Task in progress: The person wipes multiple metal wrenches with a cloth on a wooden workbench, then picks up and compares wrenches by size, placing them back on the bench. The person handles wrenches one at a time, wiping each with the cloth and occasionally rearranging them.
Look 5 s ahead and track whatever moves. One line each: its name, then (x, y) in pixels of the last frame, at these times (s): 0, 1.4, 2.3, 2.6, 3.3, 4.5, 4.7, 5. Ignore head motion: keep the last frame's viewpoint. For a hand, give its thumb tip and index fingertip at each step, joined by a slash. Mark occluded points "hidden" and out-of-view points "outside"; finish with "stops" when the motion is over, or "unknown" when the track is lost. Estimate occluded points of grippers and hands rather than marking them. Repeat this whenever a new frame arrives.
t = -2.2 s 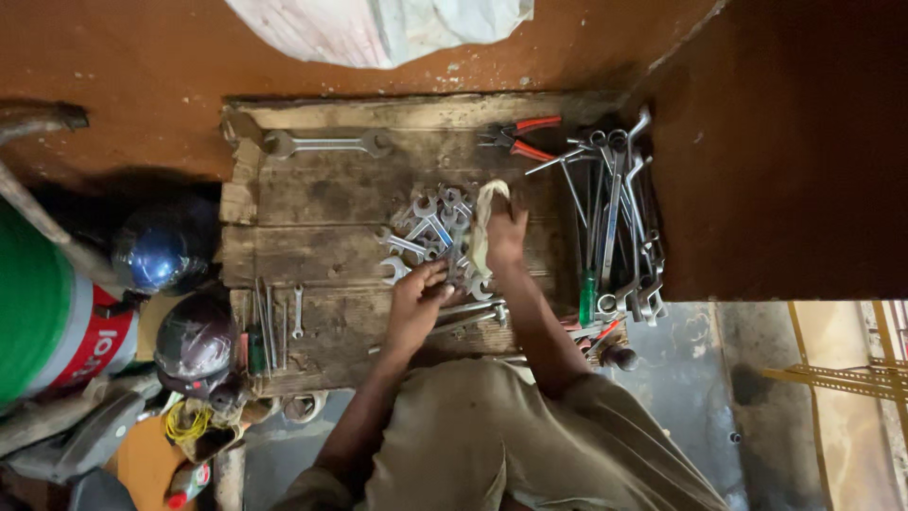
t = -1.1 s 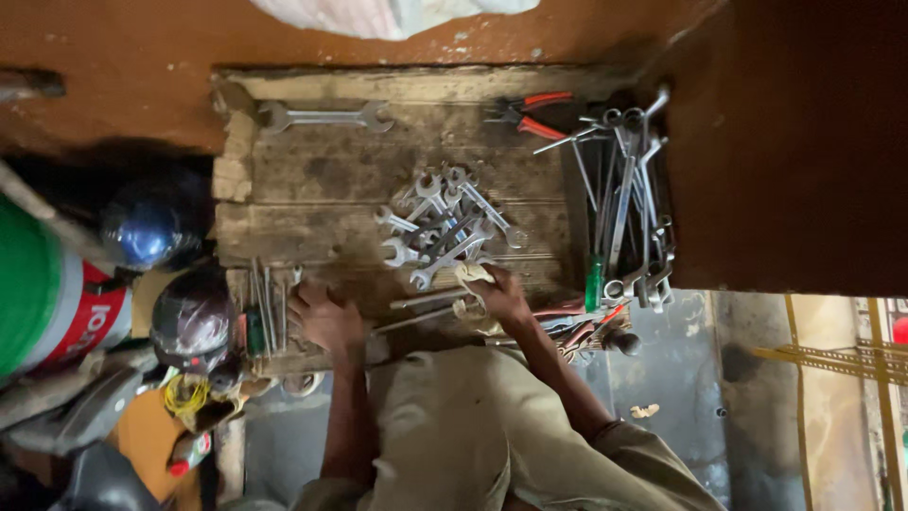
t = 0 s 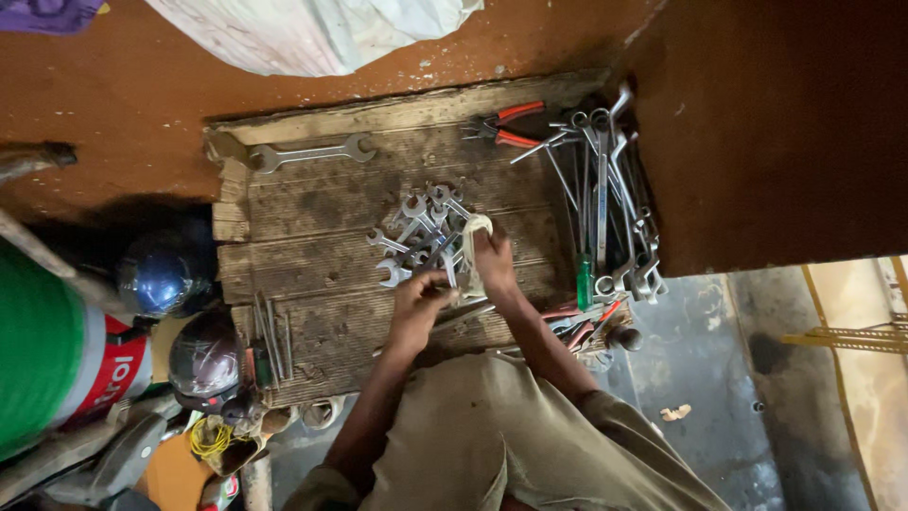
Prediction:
pale yellow cloth: (472, 253) (429, 277) (329, 262) (381, 251) (499, 205) (425, 244) (410, 251) (412, 270)
large open-end wrench: (312, 152) (312, 152) (312, 152) (312, 152) (312, 152) (312, 152) (314, 173) (308, 176)
left hand: (452, 292)/(451, 280) (414, 265)/(398, 246) (308, 255)/(295, 240) (355, 256)/(352, 235) (387, 283)/(340, 248) (340, 176)/(318, 136) (331, 176)/(323, 138) (322, 187)/(318, 175)
right hand: (471, 230)/(463, 238) (434, 262)/(454, 203) (364, 245)/(380, 202) (366, 282)/(370, 246) (428, 288)/(438, 236) (409, 272)/(401, 247) (395, 286)/(390, 260) (410, 257)/(408, 238)

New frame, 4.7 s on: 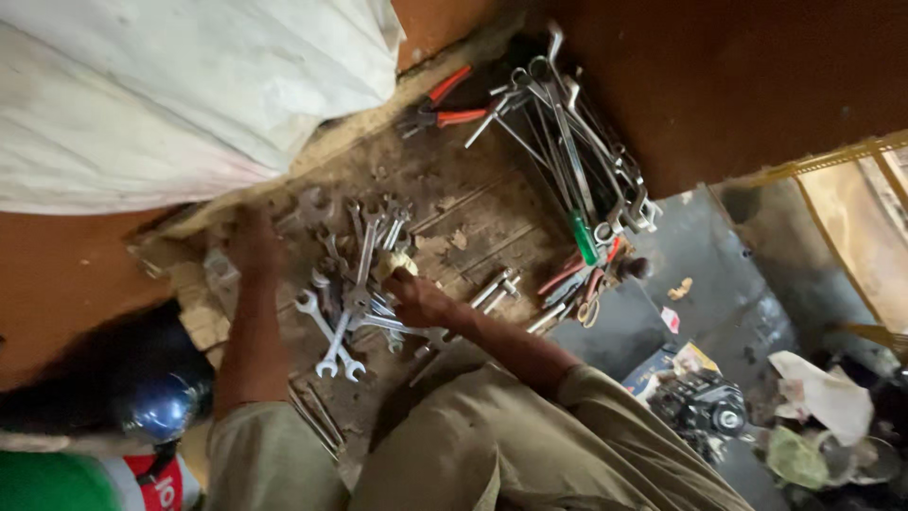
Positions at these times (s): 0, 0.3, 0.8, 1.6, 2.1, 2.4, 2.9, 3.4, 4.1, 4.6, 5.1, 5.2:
pale yellow cloth: (396, 267) (407, 287) (402, 287) (402, 287) (402, 287) (402, 287) (402, 287) (402, 287) (359, 279) (232, 245) stops
large open-end wrench: (267, 236) (265, 245) (407, 270) (423, 317) (443, 258) (483, 233) (509, 209) stops
medium silver open-end wrench: (342, 334) (342, 334) (342, 334) (342, 334) (342, 334) (342, 334) (342, 334) (342, 334) (308, 359) (307, 350) (305, 329) (305, 329)
left hand: (282, 225)/(255, 190) (280, 243)/(270, 233) (409, 280)/(398, 269) (361, 375)/(293, 334) (446, 267)/(438, 250) (485, 243)/(479, 234) (506, 216)/(497, 206) (494, 233)/(487, 231) (336, 351)/(322, 343) (346, 320)/(334, 313) (392, 310)/(375, 320) (389, 310)/(376, 321)
right hand: (396, 306)/(380, 284) (401, 276)/(389, 257) (434, 328)/(430, 319) (506, 265)/(478, 198) (494, 297)/(513, 258) (510, 287)/(526, 264) (511, 320)/(512, 304) (496, 298)/(497, 291) (367, 267)/(355, 254) (380, 282)/(354, 271) (392, 254)/(374, 241) (395, 264)/(380, 249)

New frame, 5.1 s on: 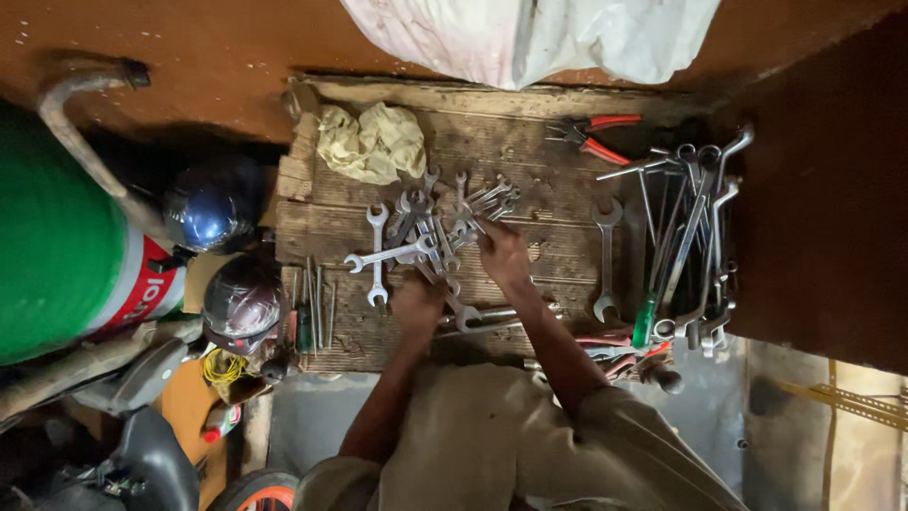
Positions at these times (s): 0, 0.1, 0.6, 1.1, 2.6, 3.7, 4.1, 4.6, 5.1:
medium-large steel open-end wrench: (445, 294) (445, 294) (461, 311) (481, 264) (569, 281) (608, 266) stops
open-end wrench with blue stripe: (474, 227) (476, 233) (493, 241) (493, 241) (493, 241) (481, 235) (481, 245) (473, 239) (462, 236)
left hand: (444, 278)/(424, 277) (441, 277)/(424, 278) (451, 295)/(448, 293) (481, 276)/(477, 260) (590, 260)/(585, 255) (457, 264)/(444, 261) (451, 250)/(431, 236) (449, 261)/(450, 236) (454, 254)/(455, 231)
right hand: (480, 234)/(475, 214) (476, 243)/(474, 223) (467, 318)/(460, 300) (489, 312)/(484, 300) (542, 317)/(536, 314) (489, 254)/(490, 231) (479, 262)/(488, 252) (475, 259)/(476, 241) (470, 265)/(473, 234)

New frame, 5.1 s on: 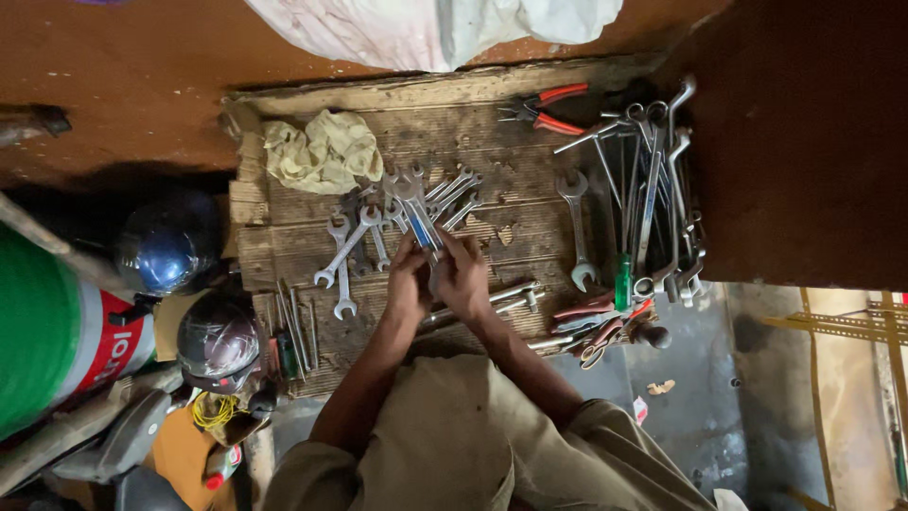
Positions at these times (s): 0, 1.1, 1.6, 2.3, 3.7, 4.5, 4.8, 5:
open-end wrench with blue stripe: (428, 231) (437, 237) (442, 241) (478, 264) (472, 258) (486, 256) stops
second open-end wrench with blue stripe: (416, 230) (434, 240) (441, 241) (476, 264) (471, 259) (482, 260) stops
left hand: (425, 252)/(422, 228) (431, 242)/(438, 231) (437, 246)/(446, 231) (467, 246)/(467, 234) (454, 229)/(448, 233) (466, 241)/(467, 222) (471, 242)/(467, 229) (468, 240)/(462, 227)
right hand: (442, 259)/(439, 228) (448, 269)/(449, 240) (455, 277)/(454, 242) (487, 301)/(469, 254) (498, 289)/(490, 285) (500, 287)/(505, 289) (493, 288)/(499, 286) (489, 294)/(502, 281)

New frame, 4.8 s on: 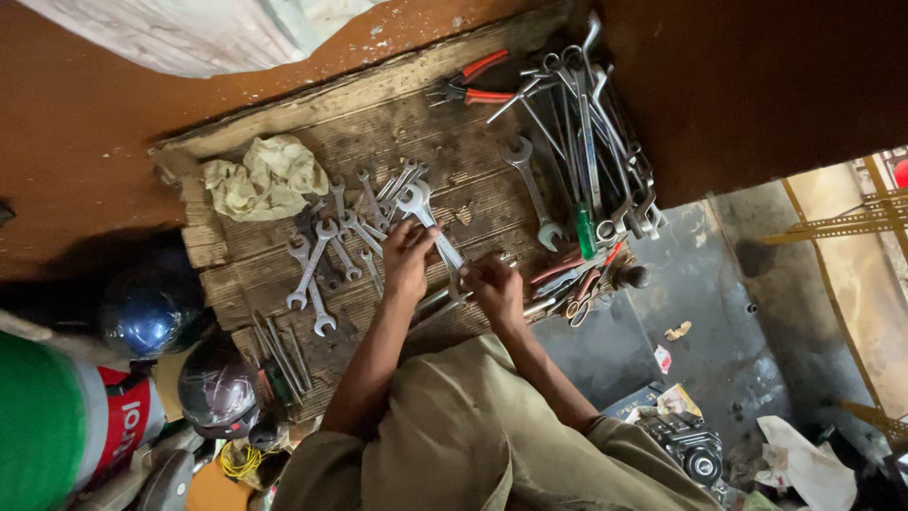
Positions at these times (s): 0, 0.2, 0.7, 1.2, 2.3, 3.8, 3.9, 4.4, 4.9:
open-end wrench with blue stripe: (441, 241) (439, 241) (444, 243) (464, 236) (537, 212) stops
second open-end wrench with blue stripe: (440, 243) (440, 244) (443, 244) (462, 238) (535, 212) stops
left hand: (433, 232)/(426, 220) (431, 231)/(422, 220) (438, 233)/(433, 228) (451, 223)/(448, 218) (516, 192)/(497, 172) (521, 215)/(511, 206) (524, 228)/(514, 217) (523, 219)/(512, 205) (522, 210)/(511, 196)
right hand: (464, 271)/(470, 267) (458, 277)/(467, 260) (458, 279)/(460, 275) (482, 269)/(487, 262) (537, 262)/(543, 254) (530, 283)/(544, 270) (529, 286)/(540, 274) (525, 282)/(536, 270) (528, 278)/(537, 269)

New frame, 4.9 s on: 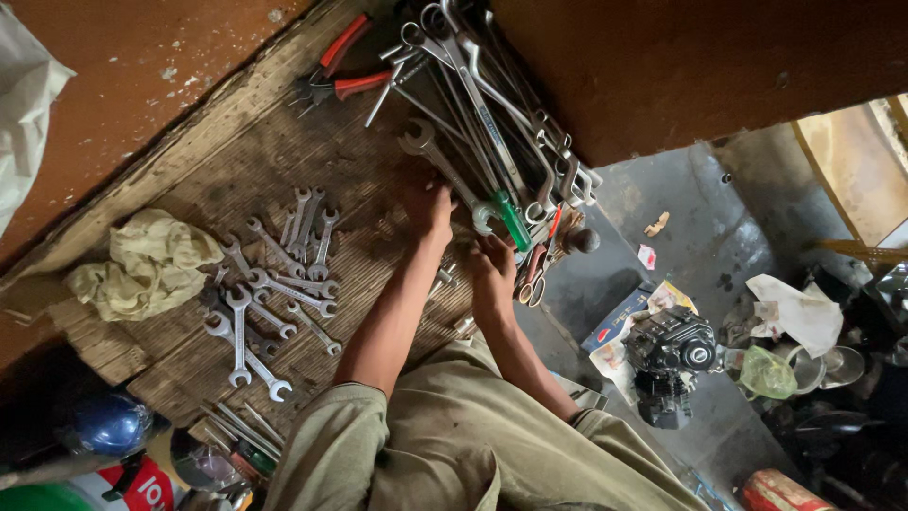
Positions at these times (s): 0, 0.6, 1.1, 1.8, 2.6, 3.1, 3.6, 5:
left hand: (450, 177)/(436, 163) (456, 191)/(450, 176) (330, 307)/(324, 300) (469, 177)/(444, 184) (484, 179)/(458, 190) (479, 185)/(461, 192) (481, 188)/(466, 194) (471, 184)/(463, 182)
right hand: (476, 252)/(485, 237) (461, 262)/(466, 247) (370, 291)/(367, 276) (489, 239)/(490, 222) (467, 249)/(468, 235) (445, 241)/(463, 236) (442, 237)/(460, 236) (446, 248)/(465, 238)

